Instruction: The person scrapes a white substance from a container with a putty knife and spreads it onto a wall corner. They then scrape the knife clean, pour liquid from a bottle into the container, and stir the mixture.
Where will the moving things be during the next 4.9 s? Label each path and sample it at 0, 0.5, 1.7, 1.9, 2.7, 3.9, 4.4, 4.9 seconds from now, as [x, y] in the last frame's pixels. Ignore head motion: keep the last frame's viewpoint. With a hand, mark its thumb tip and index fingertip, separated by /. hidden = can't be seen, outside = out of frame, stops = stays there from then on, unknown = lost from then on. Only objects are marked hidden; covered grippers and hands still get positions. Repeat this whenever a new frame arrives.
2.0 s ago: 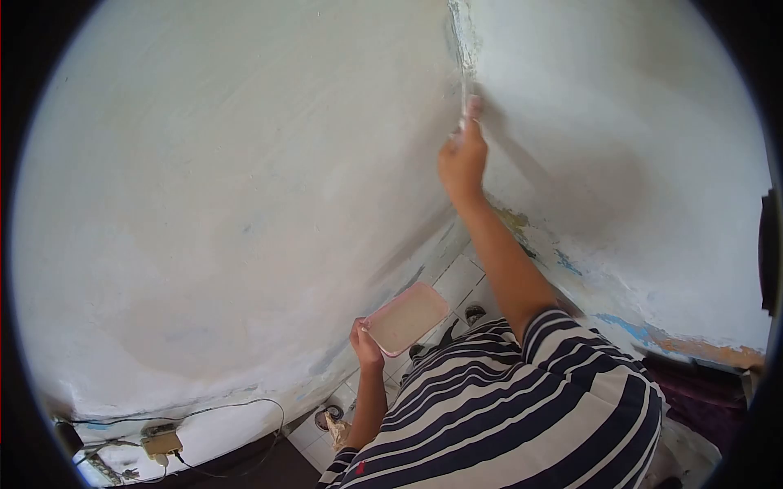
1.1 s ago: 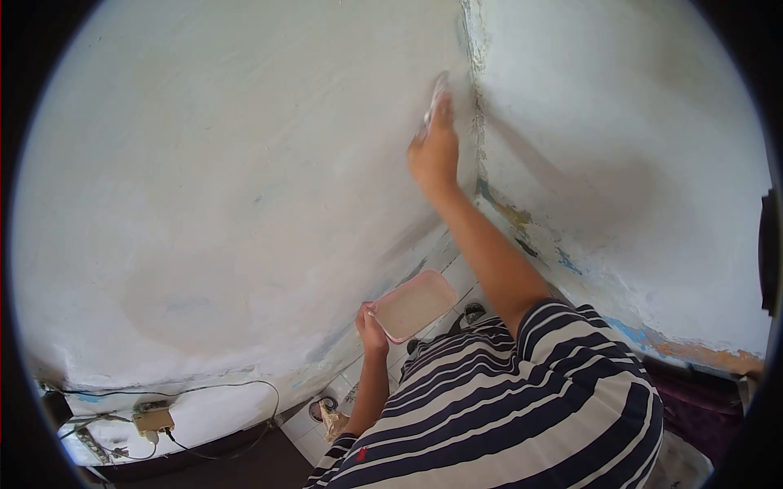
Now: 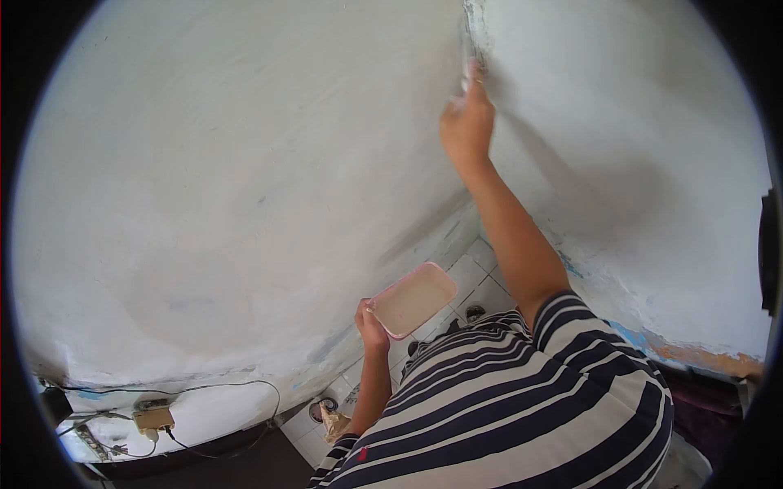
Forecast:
plaster-covered red putty knife: [467, 67] [442, 64] [434, 112] [469, 100] [455, 96] [417, 166] [389, 155] [413, 125]
left hand: [368, 301]/[379, 306] [367, 299]/[377, 302] [363, 296]/[376, 299] [363, 302]/[375, 303] [367, 309]/[377, 313] [359, 309]/[371, 311] [361, 319]/[372, 319] [375, 315]/[385, 317]
right hand: [454, 101]/[470, 65] [445, 89]/[456, 52] [436, 155]/[442, 114] [461, 133]/[472, 97] [449, 120]/[462, 87] [419, 210]/[421, 164] [407, 204]/[402, 160] [421, 171]/[424, 131]

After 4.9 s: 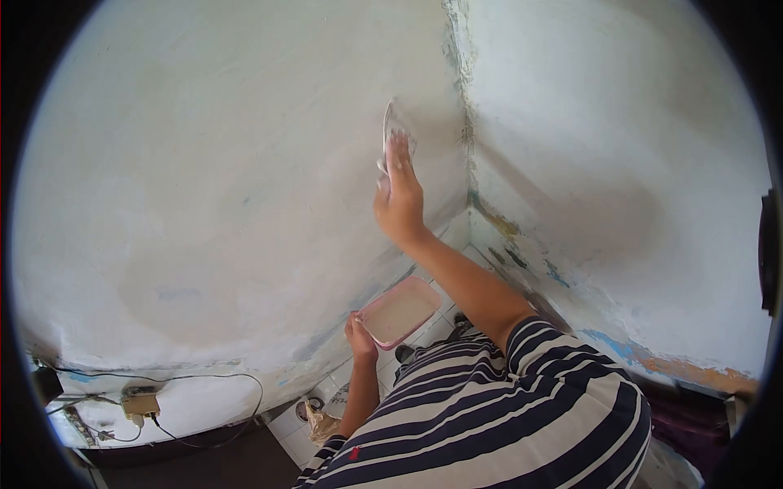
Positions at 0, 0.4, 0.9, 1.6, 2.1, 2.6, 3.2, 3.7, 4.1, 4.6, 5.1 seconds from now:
pink rectangular plastic container: [399, 312] [394, 317] [396, 312] [386, 314] [384, 316] [379, 319] [350, 349] [346, 361] [346, 361] [347, 346] [360, 332]
plaster-covered red putty knife: [391, 132] [419, 94] [417, 86] [422, 137] [452, 102] [425, 133] [373, 174] [387, 184] [437, 189] [430, 175] [436, 175]
left hand: [357, 315]/[366, 318] [352, 318]/[361, 320] [356, 314]/[363, 319] [344, 320]/[353, 323] [342, 322]/[353, 324] [337, 328]/[348, 328] [310, 354]/[320, 356] [309, 363]/[316, 365] [308, 363]/[316, 366] [308, 351]/[315, 352] [320, 335]/[327, 338]
right hand: [399, 177]/[402, 139] [406, 124]/[423, 89] [406, 120]/[420, 82] [417, 146]/[427, 105] [441, 137]/[455, 102] [423, 163]/[430, 130] [363, 197]/[369, 165] [379, 211]/[391, 179] [428, 208]/[447, 183] [426, 199]/[438, 168] [433, 197]/[442, 166]

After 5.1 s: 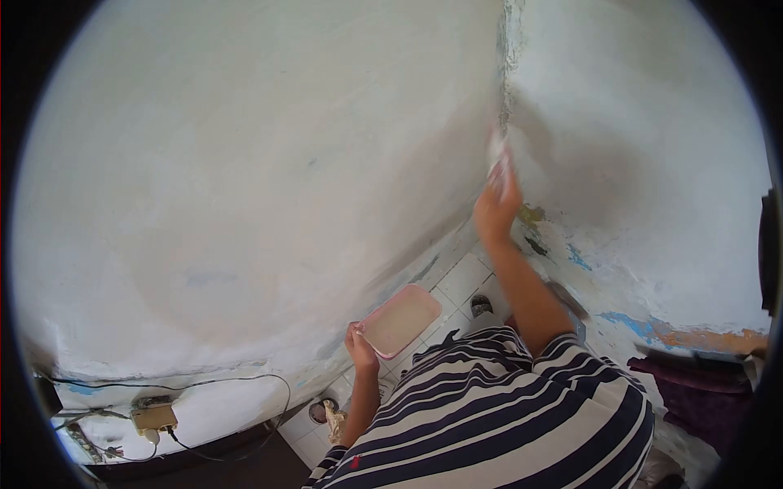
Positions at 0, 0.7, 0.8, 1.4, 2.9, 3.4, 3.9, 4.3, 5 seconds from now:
pink rectangular plastic container: [400, 322] [417, 299] [423, 296] [432, 293] [430, 282] [442, 271] stops
plaster-covered red putty knife: [497, 153] [497, 89] [427, 143] [432, 139] [485, 79] [483, 84] [514, 51] [516, 92] [496, 118]
left hand: [357, 327]/[365, 330] [374, 305]/[383, 308] [378, 302]/[387, 305] [391, 299]/[399, 302] [388, 288]/[398, 292] [401, 271]/[407, 276] [401, 273]/[408, 276] stops
right hand: [493, 173]/[502, 144] [486, 119]/[497, 89] [434, 183]/[437, 149] [444, 182]/[441, 149] [482, 98]/[498, 68] [481, 116]/[489, 78] [498, 81]/[510, 48] [502, 123]/[510, 88] [492, 148]/[502, 115]

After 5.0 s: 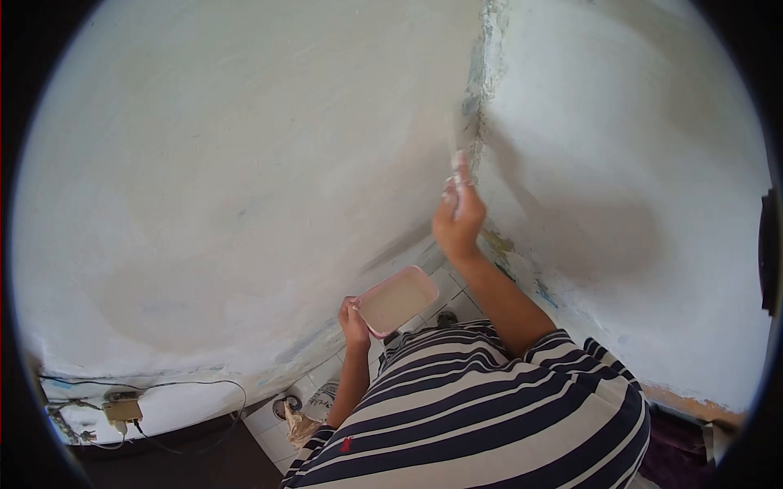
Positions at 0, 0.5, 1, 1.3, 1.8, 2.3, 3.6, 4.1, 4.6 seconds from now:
pink rectangular plastic container: [396, 301] [398, 300] [396, 300] [397, 294] [394, 298] [390, 296] [390, 320] [389, 321] [380, 327]
plaster-covered red putty knife: [458, 156] [468, 148] [430, 162] [451, 111] [451, 119] [435, 128] [465, 145] [480, 153] [411, 268]
left hand: [354, 302]/[361, 304] [354, 301]/[362, 304] [355, 299]/[361, 302] [355, 292]/[363, 296] [351, 295]/[358, 299] [347, 293]/[354, 297] [349, 322]/[357, 324] [350, 325]/[357, 328] [338, 327]/[346, 330]
right hand: [450, 189]/[463, 154] [456, 180]/[474, 144] [425, 200]/[439, 166] [442, 142]/[455, 108] [443, 142]/[463, 110] [434, 171]/[450, 133] [449, 173]/[462, 146] [467, 187]/[481, 155] [435, 274]/[427, 259]

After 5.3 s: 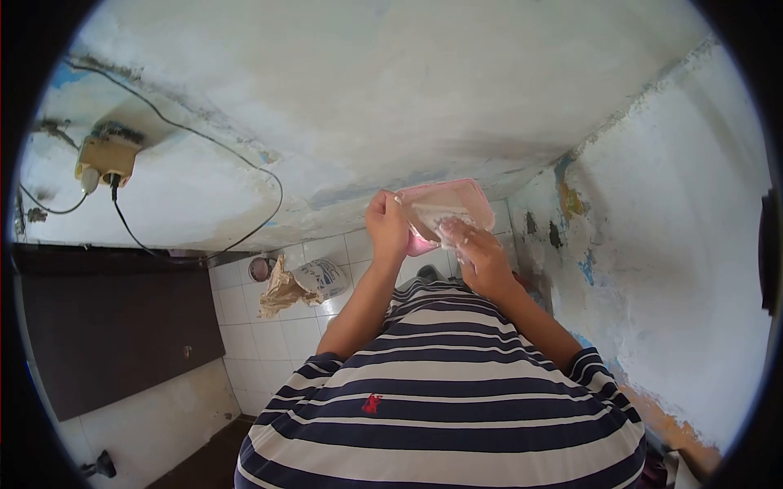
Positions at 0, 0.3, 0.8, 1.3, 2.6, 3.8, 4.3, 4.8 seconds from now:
pink rectangular plastic container: [444, 213] [428, 217] [424, 210] [433, 211] [438, 225] [445, 240] [447, 245] [442, 231]
plaster-covered red putty knife: [433, 225] [423, 243] [488, 212] [458, 208] [451, 217] [439, 241] [480, 209] [592, 143]
left hand: [394, 196]/[402, 205] [374, 201]/[382, 212] [378, 201]/[381, 203] [409, 204]/[403, 197] [410, 211]/[406, 203] [406, 215]/[408, 214] [399, 222]/[405, 225] [390, 210]/[400, 220]
right hand: [463, 250]/[449, 226] [456, 263]/[435, 246] [512, 238]/[496, 223] [472, 215]/[458, 204] [460, 215]/[450, 204] [444, 244]/[436, 238] [504, 201]/[491, 185] [613, 166]/[606, 146]

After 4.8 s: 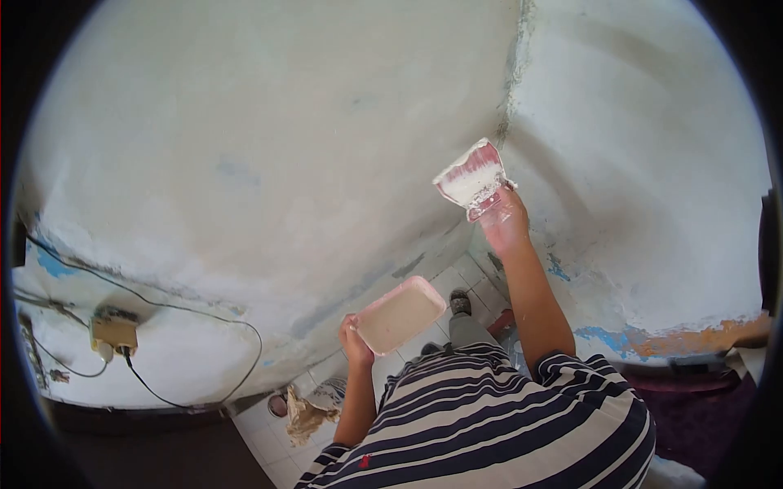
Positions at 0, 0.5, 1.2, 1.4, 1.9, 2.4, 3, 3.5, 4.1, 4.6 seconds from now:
pink rectangular plastic container: [399, 315] [372, 327] [374, 324] [374, 322] [377, 322] [378, 323] [378, 325] [370, 331] [372, 323] [380, 316]
plaster-covered red putty knife: [473, 178] [500, 115] [467, 95] [379, 163] [352, 158] [364, 150] [397, 162] [386, 189] [464, 116] [469, 91]
left hand: [349, 317]/[361, 322] [330, 337]/[339, 335] [332, 332]/[340, 334] [333, 328]/[342, 331] [336, 321]/[346, 325] [337, 328]/[345, 330] [338, 328]/[346, 331] [330, 339]/[339, 340] [332, 328]/[340, 332] [338, 319]/[346, 318]
right hand: [500, 185]/[486, 172] [499, 124]/[496, 120] [449, 113]/[467, 104] [376, 194]/[390, 155] [362, 186]/[385, 149] [364, 180]/[373, 145] [395, 192]/[406, 152] [388, 213]/[392, 175] [462, 130]/[467, 109] [463, 100]/[472, 75]

